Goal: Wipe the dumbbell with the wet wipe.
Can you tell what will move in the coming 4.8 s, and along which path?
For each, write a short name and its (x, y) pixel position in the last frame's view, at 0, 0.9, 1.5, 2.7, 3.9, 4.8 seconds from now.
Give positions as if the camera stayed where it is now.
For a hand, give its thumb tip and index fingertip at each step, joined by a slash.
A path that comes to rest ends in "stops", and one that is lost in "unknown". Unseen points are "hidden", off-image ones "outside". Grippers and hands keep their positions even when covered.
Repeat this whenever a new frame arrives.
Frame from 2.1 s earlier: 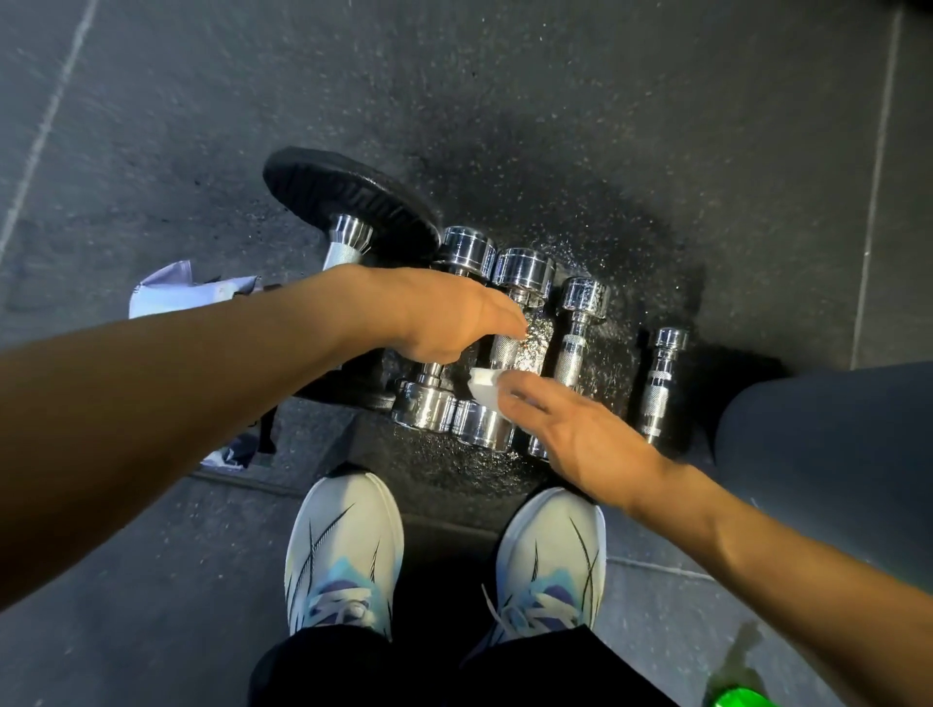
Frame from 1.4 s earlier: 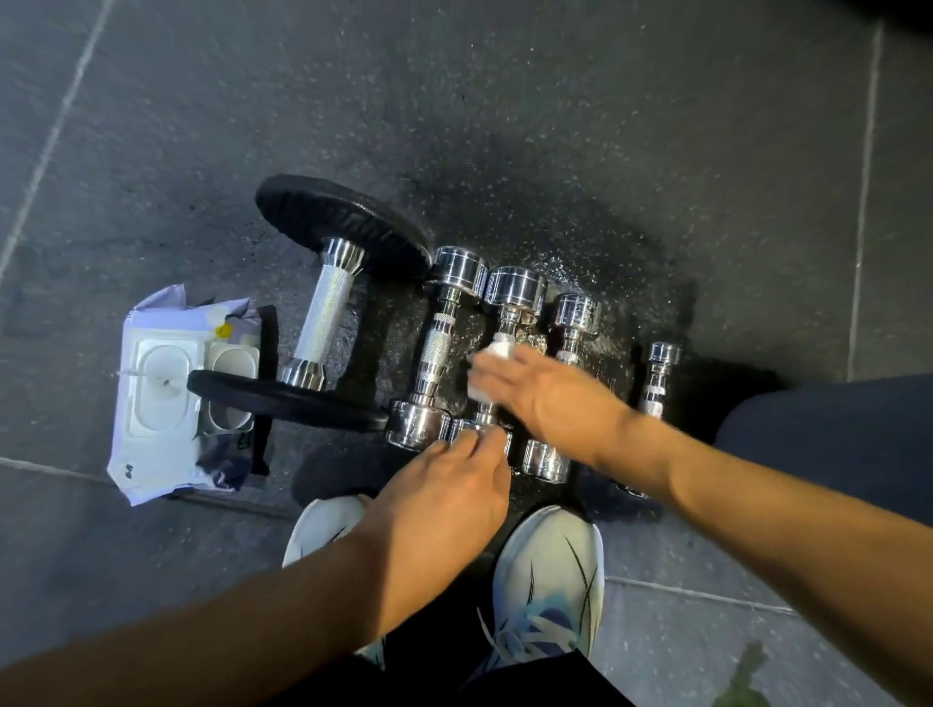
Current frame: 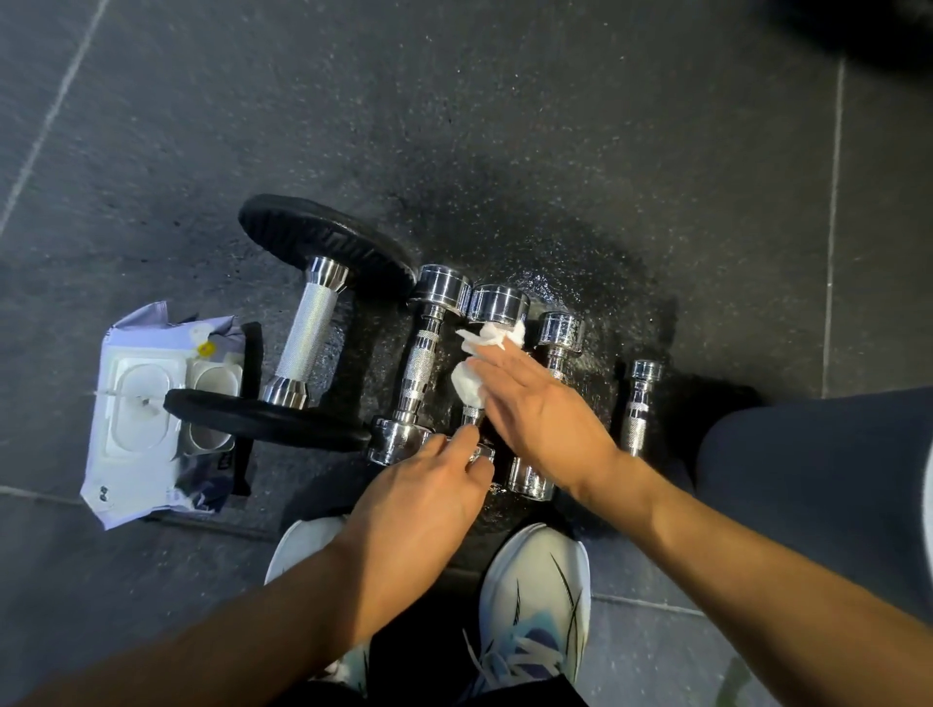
white wet wipe: (481, 361) (465, 377) (471, 398) (468, 396) (472, 365) (471, 365)
left hand: (443, 480)/(481, 452) (443, 491)/(478, 462) (431, 522)/(456, 497) (432, 534)/(463, 493) (435, 496)/(476, 462) (436, 492)/(479, 456)
right hand: (487, 394)/(473, 364) (467, 382)/(456, 390) (469, 404)/(494, 386) (458, 390)/(460, 390) (490, 345)/(476, 351) (472, 346)/(471, 356)

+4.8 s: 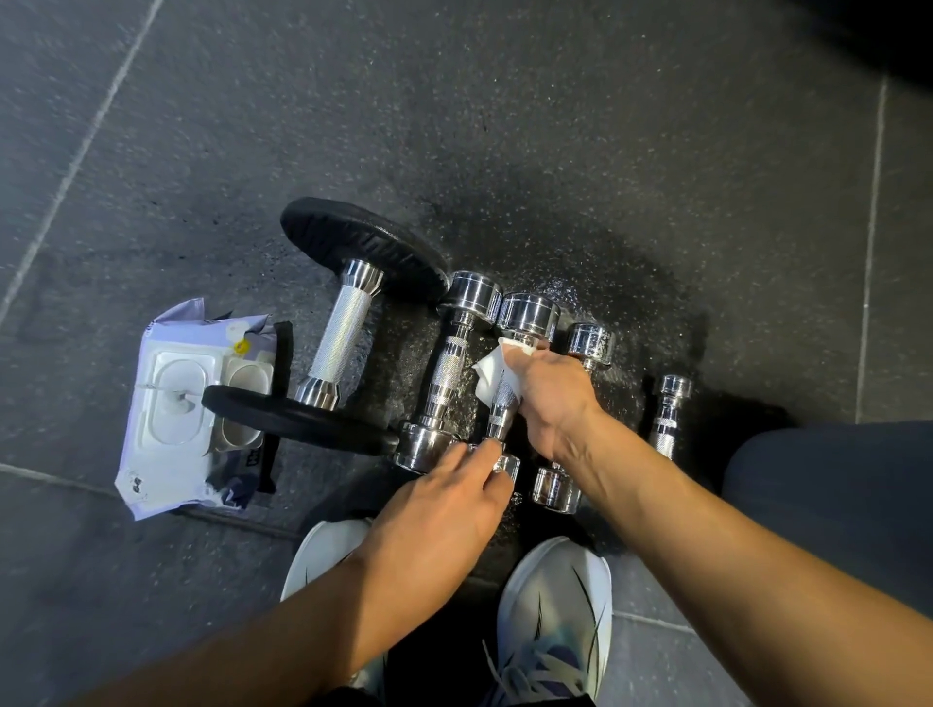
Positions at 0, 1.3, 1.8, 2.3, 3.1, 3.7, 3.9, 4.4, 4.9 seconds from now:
white wet wipe: (499, 373) (492, 409) (499, 414) (493, 408) (497, 368) (508, 357) (506, 363) (493, 404) (498, 364)
left hand: (463, 501)/(507, 466) (453, 545)/(485, 504) (448, 547)/(486, 501) (450, 545)/(486, 502) (450, 541)/(485, 499) (454, 546)/(490, 508) (452, 544)/(491, 498) stops
right hand: (501, 355)/(499, 365) (481, 415)/(491, 403) (500, 418)/(507, 410) (476, 422)/(487, 398) (501, 355)/(487, 359) (515, 383)/(516, 353) (512, 364)/(524, 353) (497, 393)/(498, 391) (514, 359)/(494, 359)

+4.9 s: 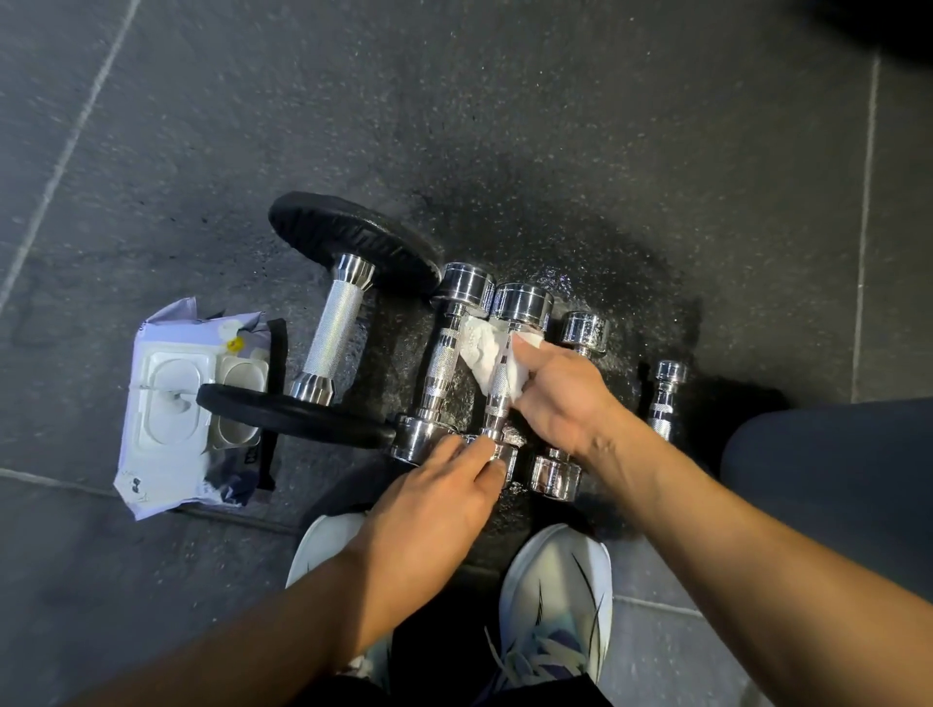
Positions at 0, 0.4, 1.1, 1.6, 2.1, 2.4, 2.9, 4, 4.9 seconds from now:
white wet wipe: (493, 354) (482, 395) (494, 390) (573, 363) (594, 317) (590, 365) (622, 347) (571, 374) (609, 362)
left hand: (451, 532)/(488, 483) (453, 531)/(490, 485) (451, 531)/(488, 487) (457, 522)/(490, 494) (501, 465)/(503, 470) (503, 460)/(503, 461) (509, 386)/(515, 382) (582, 334)/(592, 322) (574, 331)/(583, 334)
right hand: (509, 349)/(489, 350) (476, 411)/(504, 398) (518, 379)/(500, 389) (618, 343)/(585, 323) (582, 380)/(569, 323) (585, 434)/(559, 385) (646, 383)/(625, 346) (574, 379)/(591, 376) (631, 379)/(619, 367)

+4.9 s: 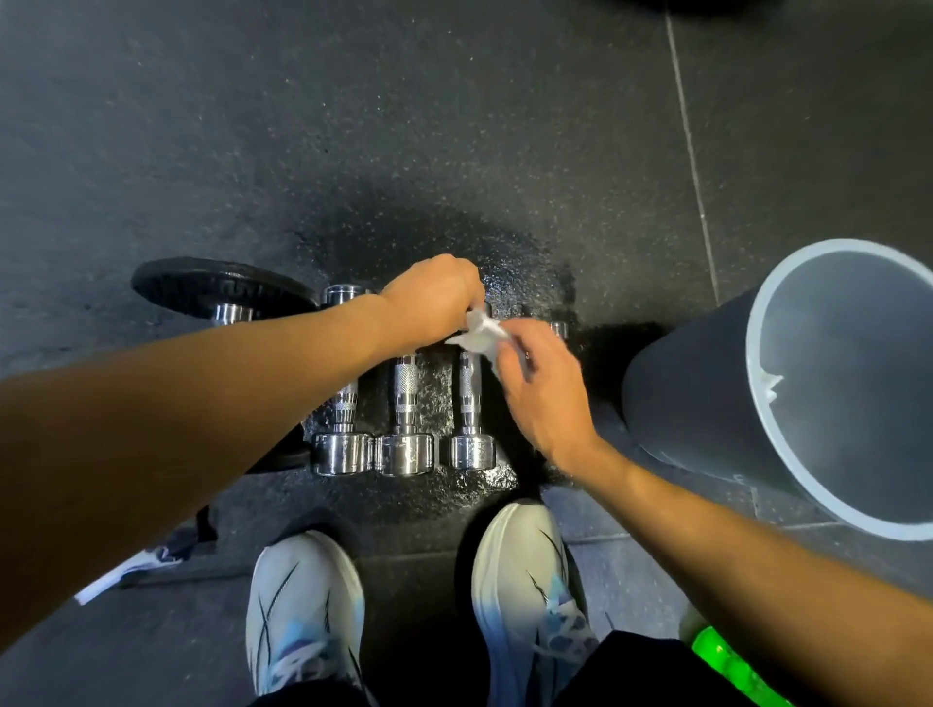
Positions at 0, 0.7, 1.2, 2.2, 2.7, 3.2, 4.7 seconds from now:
white wet wipe: (483, 337) (463, 391) (473, 406) (499, 439) (466, 462) (474, 434) (492, 307)
left hand: (455, 318)/(464, 318) (462, 317)/(471, 305) (448, 316)/(463, 315) (450, 310)/(460, 307) (450, 310)/(465, 306) (461, 318)/(472, 304) (441, 303)/(458, 291)
right hand: (504, 346)/(493, 339) (447, 415)/(470, 388) (470, 419)/(490, 417) (505, 426)/(520, 430) (479, 463)/(476, 448) (469, 415)/(485, 400) (498, 276)/(508, 270)

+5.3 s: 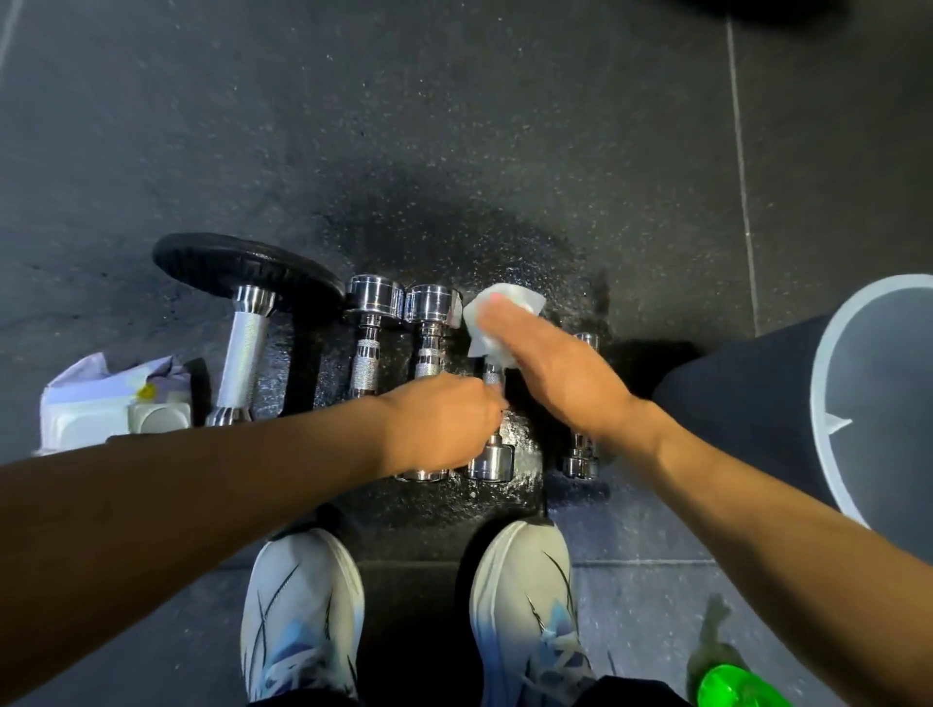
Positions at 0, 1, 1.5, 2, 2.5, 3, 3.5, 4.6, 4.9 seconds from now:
white wet wipe: (500, 318) (469, 343) (518, 361) (485, 369) (488, 377) (492, 408) (485, 410) (474, 464) (506, 474)
left hand: (466, 423)/(471, 426) (478, 407)/(509, 410) (475, 413)/(508, 420) (469, 442)/(480, 443) (471, 432)/(483, 440) (458, 381)/(501, 366) (448, 382)/(496, 367) (452, 371)/(507, 362) (461, 368)/(509, 360)
right hand: (519, 349)/(486, 309) (483, 340)/(480, 348) (523, 353)/(523, 362) (490, 359)/(523, 375) (483, 360)/(502, 376) (476, 416)/(491, 396) (467, 408)/(486, 389) (471, 448)/(493, 423) (530, 486)/(528, 471)

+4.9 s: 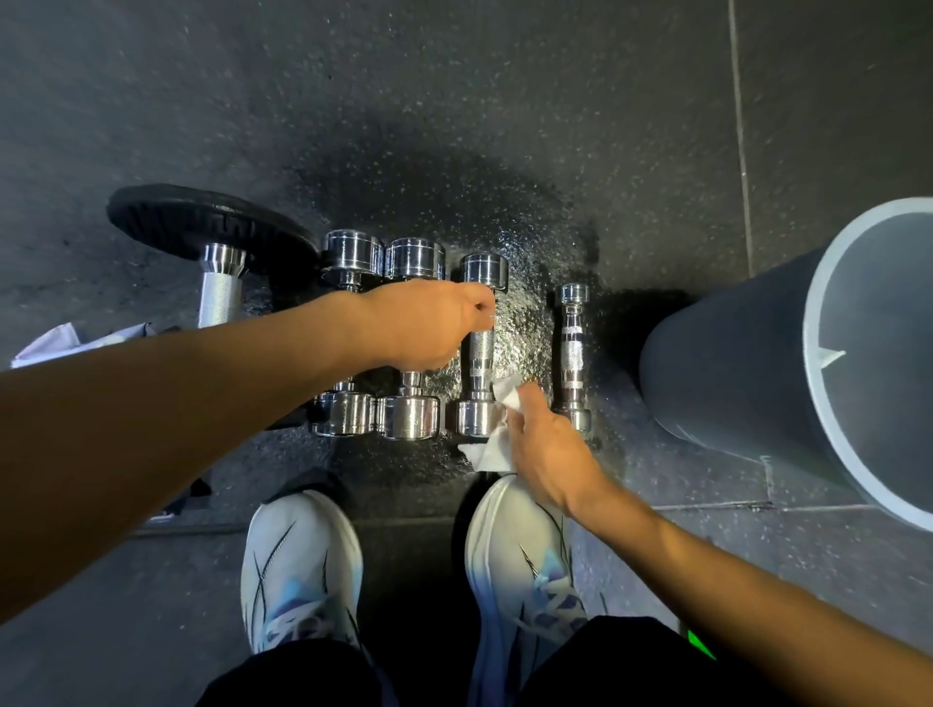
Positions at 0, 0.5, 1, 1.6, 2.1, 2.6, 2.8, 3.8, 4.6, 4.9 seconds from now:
white wet wipe: (497, 430) (469, 400) (453, 410) (478, 420) (485, 423) (534, 345) (515, 390) (449, 389) (482, 323) (487, 308)
left hand: (447, 324)/(496, 314) (443, 328)/(493, 316) (446, 330)/(494, 317) (442, 332)/(487, 326) (445, 328)/(486, 323) (446, 331)/(486, 322) (444, 330)/(488, 322) (435, 338)/(487, 331) (430, 334)/(474, 304) (447, 319)/(466, 312)
right hand: (521, 440)/(520, 426) (493, 442)/(483, 403) (459, 444)/(458, 420) (496, 436)/(483, 391) (498, 436)/(513, 413) (562, 354)/(539, 345) (529, 370)/(521, 382) (454, 434)/(451, 419) (472, 330)/(507, 314) (474, 307)/(503, 301)

